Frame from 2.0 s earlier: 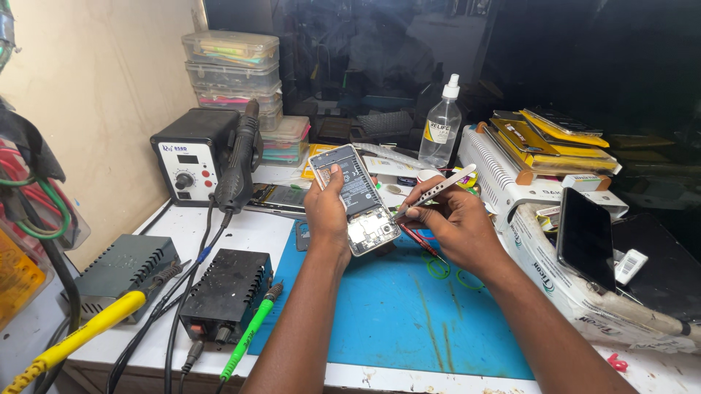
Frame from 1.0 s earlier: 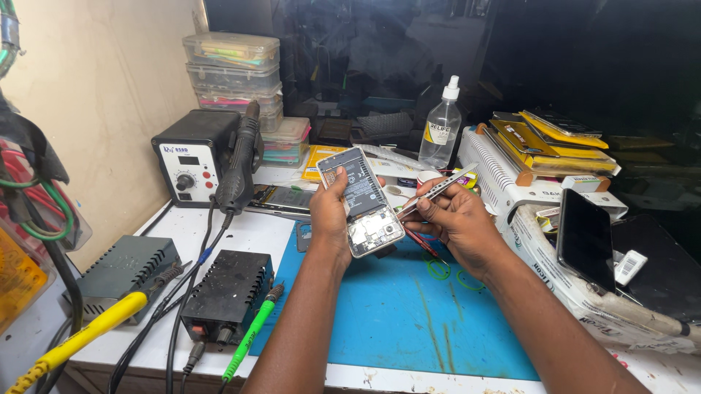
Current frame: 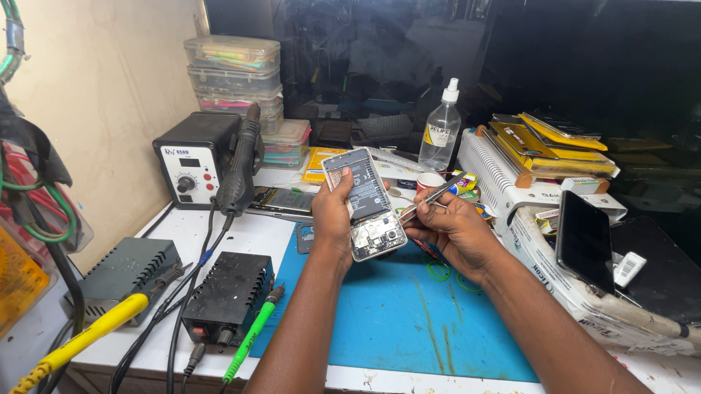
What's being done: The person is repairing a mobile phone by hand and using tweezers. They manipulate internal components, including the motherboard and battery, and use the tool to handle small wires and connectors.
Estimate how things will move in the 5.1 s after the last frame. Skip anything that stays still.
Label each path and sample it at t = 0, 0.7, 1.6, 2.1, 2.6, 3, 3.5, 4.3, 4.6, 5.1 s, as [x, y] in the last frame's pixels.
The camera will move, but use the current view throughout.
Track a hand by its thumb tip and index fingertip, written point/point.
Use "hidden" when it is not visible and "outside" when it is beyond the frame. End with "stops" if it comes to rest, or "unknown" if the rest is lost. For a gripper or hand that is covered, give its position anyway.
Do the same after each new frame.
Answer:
metal tweezers: [434, 196] [423, 196] [388, 242] [386, 241] [441, 190] [437, 192] [436, 193] [439, 194] stops
left hand: [347, 168]/[361, 166] [348, 168]/[360, 168] [360, 175]/[361, 182] [358, 179]/[362, 186] [342, 180]/[353, 179] [336, 180]/[347, 180] [340, 176]/[351, 175] [384, 186]/[352, 174] [390, 202]/[338, 174] [390, 203]/[346, 172]
right hand: [420, 203]/[415, 198] [415, 204]/[411, 203] [394, 238]/[393, 225] [395, 241]/[392, 222] [457, 174]/[441, 184] [415, 205]/[419, 196] [409, 215]/[413, 204] [421, 199]/[422, 197] [427, 196]/[427, 194] [427, 196]/[426, 196]

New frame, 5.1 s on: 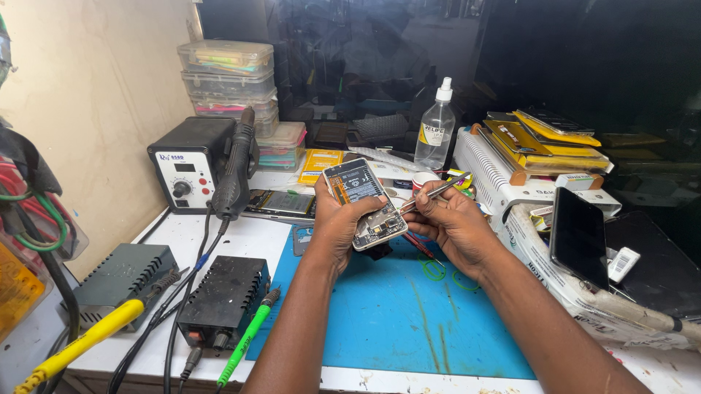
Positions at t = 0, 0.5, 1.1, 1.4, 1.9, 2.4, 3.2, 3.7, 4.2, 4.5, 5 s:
opened smartphone with exposed battery: [365, 204] [362, 196] [359, 194] [359, 195] [353, 196] [352, 196] [368, 203] [365, 203] [359, 201] [356, 199] [350, 198]
metal tweezers: [436, 192] [431, 193] [428, 196] [427, 197] [425, 199] [425, 199] [419, 209] [416, 215] [410, 228] [406, 248] [391, 273]
left hand: [384, 202]/[340, 172] [355, 167]/[345, 147] [318, 160]/[372, 161] [308, 164]/[368, 164] [308, 165]/[361, 162] [306, 165]/[357, 162] [330, 167]/[375, 172] [329, 165]/[383, 187] [325, 169]/[368, 172] [319, 167]/[365, 165] [308, 170]/[354, 165]
right hand: [421, 194]/[420, 194] [416, 198]/[414, 197] [414, 202]/[413, 200] [411, 204]/[412, 199] [411, 204]/[412, 198] [411, 205]/[412, 200] [390, 217]/[410, 203] [382, 226]/[400, 211] [372, 236]/[391, 224] [365, 246]/[370, 231] [364, 259]/[349, 240]

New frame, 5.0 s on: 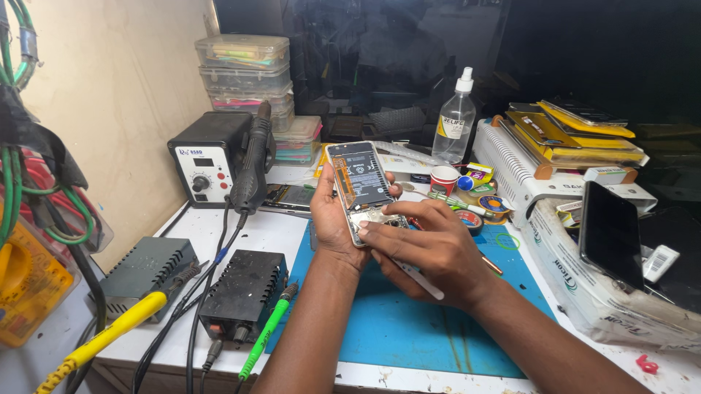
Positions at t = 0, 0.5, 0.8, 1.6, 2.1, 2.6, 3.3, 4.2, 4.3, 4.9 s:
opened smartphone with exposed battery: [366, 193] [364, 193] [366, 194] [346, 197] [348, 193] [350, 193] stops
metal tweezers: [410, 270] [418, 247] [420, 247] [394, 276] [412, 253] [401, 262] [406, 259] stops
left hand: [323, 164]/[370, 159] [325, 165]/[372, 161] [330, 163]/[373, 163] [302, 178]/[346, 174] [307, 172]/[355, 170] stops
right hand: [381, 255]/[366, 236] [390, 241]/[378, 221] [392, 244]/[377, 224] [365, 259]/[355, 231] [381, 245]/[370, 223] [374, 253]/[363, 226] [378, 246]/[367, 223] stops

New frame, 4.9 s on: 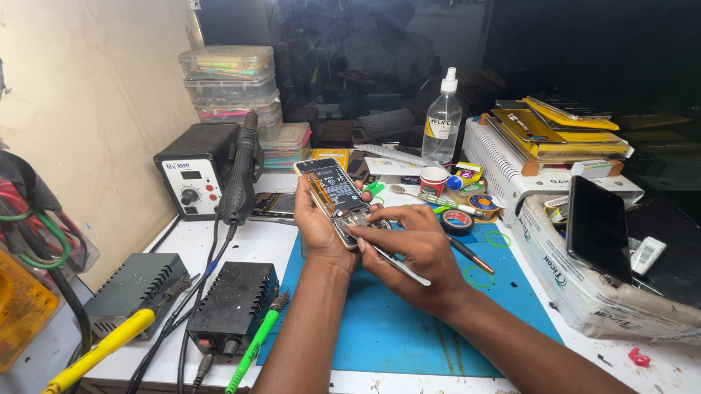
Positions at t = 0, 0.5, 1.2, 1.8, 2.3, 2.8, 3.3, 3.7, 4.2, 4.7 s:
opened smartphone with exposed battery: [341, 201] [346, 200] [338, 198] [354, 199] [361, 198] [369, 204] [356, 200] [346, 198] stops
metal tweezers: [394, 262] [402, 256] [405, 256] [389, 253] [389, 253] [398, 238] [471, 182] [440, 185] [434, 190] [433, 192]
left hand: [298, 180]/[341, 173] [306, 173]/[345, 171] [303, 172]/[342, 177] [325, 170]/[361, 169] [339, 168]/[372, 178] [345, 172]/[380, 182] [315, 176]/[362, 169] [305, 176]/[348, 163] stops
right hand: [366, 250]/[355, 229] [370, 245]/[361, 229] [373, 244]/[366, 225] [370, 242]/[368, 229] [371, 243]/[369, 229] [380, 232]/[381, 219] [495, 144]/[463, 173] [415, 201]/[423, 185] [411, 208]/[420, 191] [420, 196]/[426, 188]

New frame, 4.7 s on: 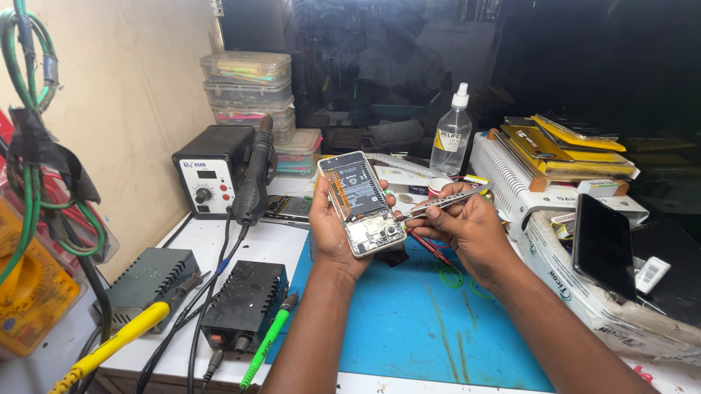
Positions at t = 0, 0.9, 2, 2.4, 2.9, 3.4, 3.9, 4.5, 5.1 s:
opened smartphone with exposed battery: [361, 204] [359, 203] [380, 206] [373, 206] [348, 202] [354, 199] [357, 200] [358, 198] [381, 202]
metal tweezers: [445, 202] [453, 196] [456, 192] [449, 203] [421, 217] [432, 207] [434, 208] [433, 206] [464, 187]
left hand: [321, 179]/[366, 166] [318, 176]/[363, 167] [346, 172]/[392, 173] [336, 171]/[384, 170] [311, 179]/[354, 174] [321, 175]/[365, 173] [323, 176]/[368, 173] [323, 176]/[372, 172] [382, 180]/[401, 178]
right hand: [431, 205]/[437, 198] [439, 200]/[451, 188] [433, 202]/[440, 189] [438, 195]/[424, 208] [395, 235]/[395, 230] [395, 233]/[399, 236] [398, 233]/[402, 235] [402, 230]/[402, 232] [435, 207]/[433, 209]

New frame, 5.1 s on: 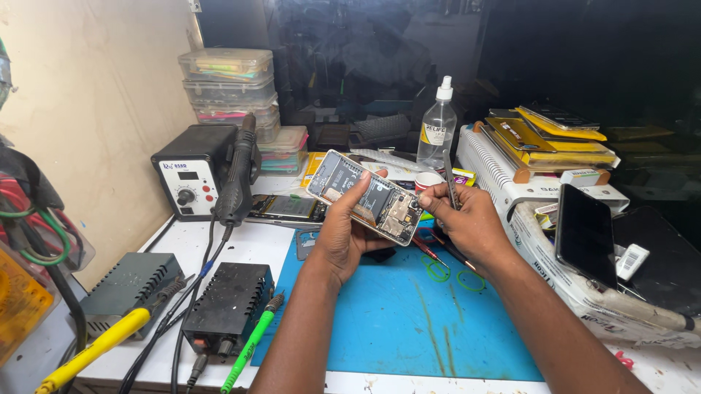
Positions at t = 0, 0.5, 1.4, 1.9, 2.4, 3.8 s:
opened smartphone with exposed battery: [366, 197] [366, 196] [375, 195] [376, 199] [396, 200] [391, 225]
metal tweezers: [449, 178] [454, 180] [450, 185] [446, 185] [457, 177] [490, 166]
left hand: [365, 174]/[385, 171] [390, 212]/[393, 188] [379, 183]/[398, 175] [381, 188]/[399, 189] [325, 165]/[415, 174] [367, 171]/[421, 193]
right hand: [421, 199]/[419, 202] [425, 196]/[424, 198] [430, 201]/[435, 205] [428, 203]/[436, 207] [441, 196]/[439, 205] [451, 176]/[457, 167]

